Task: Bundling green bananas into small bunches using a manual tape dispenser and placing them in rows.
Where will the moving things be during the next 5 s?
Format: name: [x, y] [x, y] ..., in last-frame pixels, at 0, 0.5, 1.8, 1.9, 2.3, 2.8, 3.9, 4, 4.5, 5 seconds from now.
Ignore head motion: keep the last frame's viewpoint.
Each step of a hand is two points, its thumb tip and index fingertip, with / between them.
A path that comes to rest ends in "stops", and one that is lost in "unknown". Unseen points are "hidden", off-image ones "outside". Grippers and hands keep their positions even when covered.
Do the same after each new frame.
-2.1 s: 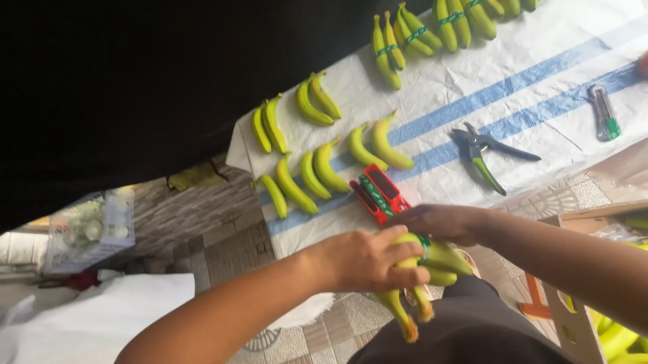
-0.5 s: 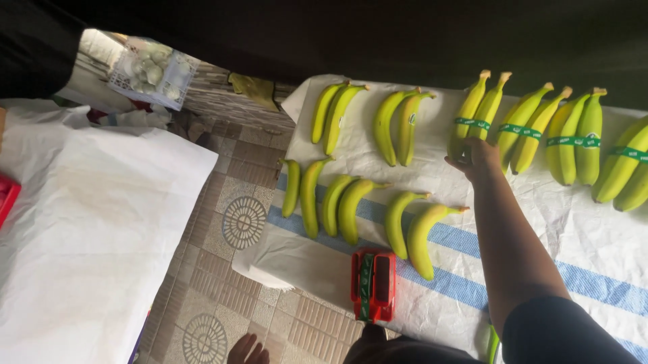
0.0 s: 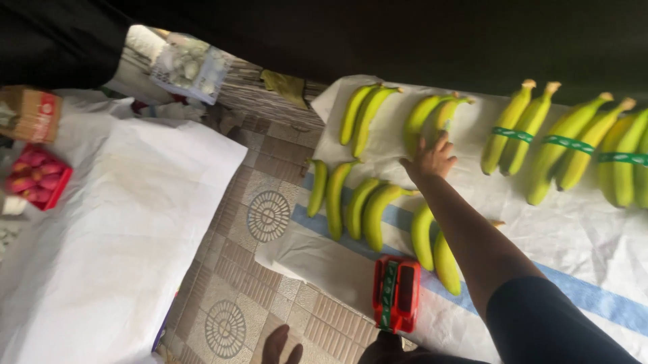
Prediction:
pair of curved green bananas with round sticker: [426, 122] [430, 128] [298, 340] [283, 349] outside outside outside outside outside outside
left hand: [303, 342]/[284, 320] [308, 328]/[300, 313] [285, 326]/[305, 286] [272, 328]/[295, 279] [270, 346]/[291, 293] outside/[264, 325] outside/[287, 357] outside/[288, 362] outside outside
right hand: [402, 159]/[422, 136] [418, 168]/[435, 151] [338, 353]/[327, 309] outside/[303, 318] outside/[289, 329] outside/[301, 337] outside outside outside outside

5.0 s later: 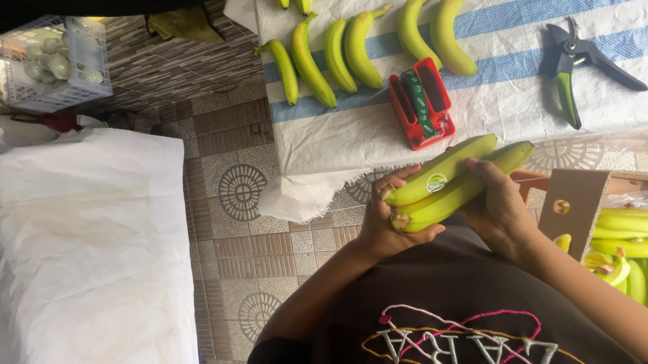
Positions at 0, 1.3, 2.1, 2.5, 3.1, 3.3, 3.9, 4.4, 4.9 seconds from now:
pair of curved green bananas with round sticker: [453, 185] [448, 170] [448, 160] [456, 163] [452, 167] [455, 165] [462, 164] [461, 166] [455, 174]
left hand: [442, 231]/[404, 185] [448, 196]/[418, 161] [442, 181]/[414, 153] [448, 187]/[417, 160] [445, 183]/[409, 165] [448, 180]/[412, 162] [455, 177]/[420, 162] [455, 176]/[421, 163] [443, 187]/[420, 171]
right hand: [467, 161]/[471, 158] [436, 122]/[445, 124] [526, 258]/[520, 269] [496, 246]/[497, 258] [440, 177]/[439, 183] [440, 166]/[436, 174] [459, 145]/[444, 158] [490, 131]/[451, 136] [479, 133]/[479, 127]

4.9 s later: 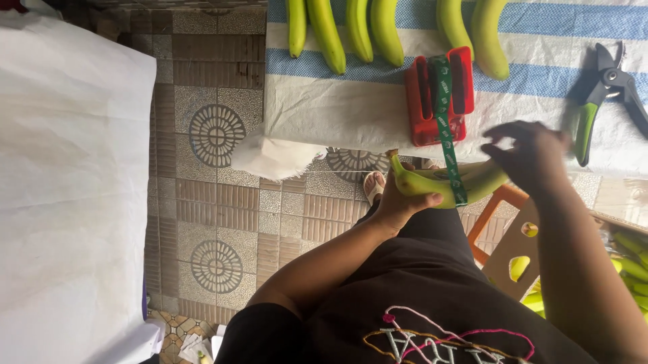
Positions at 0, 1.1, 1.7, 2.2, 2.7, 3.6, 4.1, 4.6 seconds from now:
pair of curved green bananas with round sticker: [453, 185] [451, 205] [447, 214] [455, 215] [443, 225] [439, 204] [395, 112] [390, 11]
left hand: [437, 197]/[416, 171] [436, 225]/[410, 191] [429, 244]/[410, 194] [435, 251]/[436, 209] [444, 263]/[444, 237] [410, 245]/[455, 149] [426, 111]/[382, 87] outside
right hand: [485, 144]/[487, 137] [437, 139]/[444, 141] [459, 153]/[465, 154] [480, 158]/[478, 161] [455, 169]/[448, 166] [463, 227]/[433, 162] [376, 160]/[397, 96] [388, 45]/outside

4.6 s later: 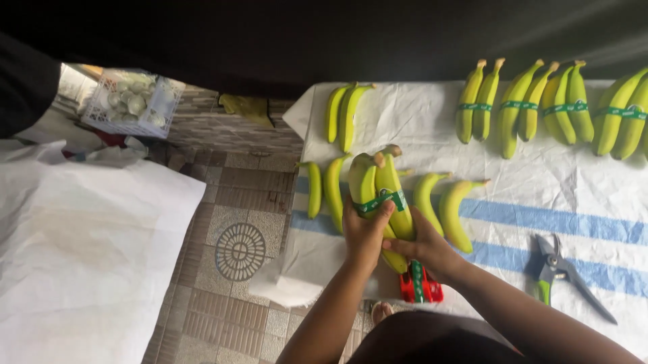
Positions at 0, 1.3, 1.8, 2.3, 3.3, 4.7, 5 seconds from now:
pair of curved green bananas with round sticker: [381, 204] [445, 101] stops
pair of slender green bananas with sticker: [342, 113] [342, 113] [342, 113] [355, 107] [394, 240] [360, 276] [392, 267]
left hand: [398, 202]/[360, 181] [347, 276]/[334, 269] unknown
right hand: [371, 244]/[384, 212] [397, 134]/[414, 111] [321, 136]/[338, 107] [355, 140]/[359, 112] [407, 267]/[414, 224] [376, 320]/[370, 272] [411, 284]/[424, 236]

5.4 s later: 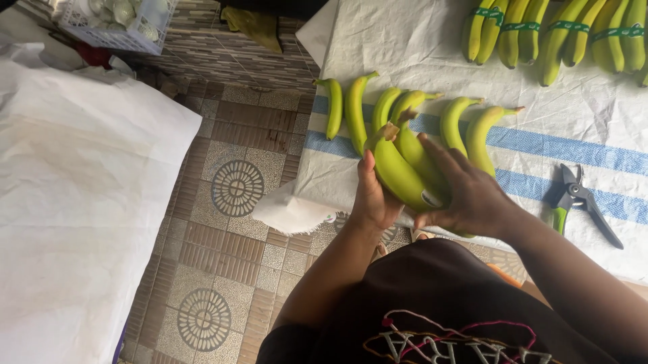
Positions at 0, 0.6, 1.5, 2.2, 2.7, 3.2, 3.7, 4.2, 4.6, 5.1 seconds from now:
pair of slender green bananas with sticker: [413, 172] [414, 188] [410, 227] [412, 251] [413, 258] [428, 252] [432, 241] [444, 240] [457, 255] [447, 259]
left hand: [360, 149]/[396, 126] [408, 203]/[407, 129] [376, 227]/[363, 207] [381, 255]/[374, 219] [383, 270]/[372, 229] [414, 263]/[389, 218] [432, 258]/[410, 224] [435, 253]/[406, 223] [447, 266]/[415, 241] [446, 266]/[413, 240]
right hand: [411, 230]/[426, 136] [428, 241]/[419, 154] [488, 239]/[499, 185] [450, 289]/[452, 259] [457, 286]/[462, 254] [448, 209]/[450, 210] [447, 215]/[450, 217] [471, 343]/[466, 350] [461, 326]/[458, 331] [437, 253]/[430, 256]

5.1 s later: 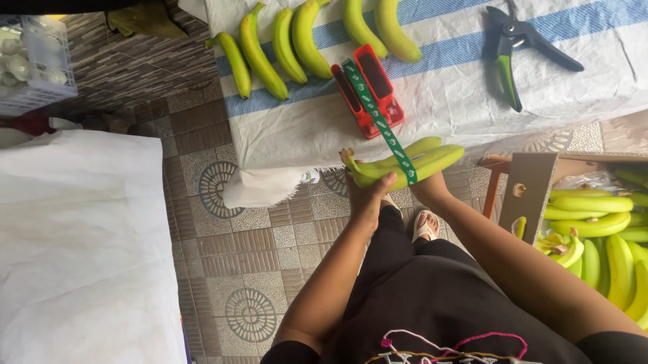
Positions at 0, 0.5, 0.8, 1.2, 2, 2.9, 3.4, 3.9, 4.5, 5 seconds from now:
pair of slender green bananas with sticker: [405, 165] [414, 167] [415, 168] [413, 167] [426, 161] [406, 168] [413, 183] [405, 187] [421, 202] [437, 213]
left hand: [397, 171]/[363, 161] [399, 171]/[375, 168] [392, 173]/[375, 170] [398, 177]/[372, 164] [401, 176]/[377, 163] [403, 184]/[378, 169] [409, 196]/[383, 182] [407, 191]/[379, 177] [414, 240]/[379, 193] [428, 259]/[400, 212]
right hand: [399, 164]/[397, 169] [418, 155]/[399, 164] [436, 142]/[406, 151] [455, 143]/[417, 143] [484, 126]/[458, 129] [387, 103]/[393, 125] [387, 122]/[396, 123] [395, 123]/[398, 120] [412, 131]/[412, 131] [435, 140]/[434, 139]

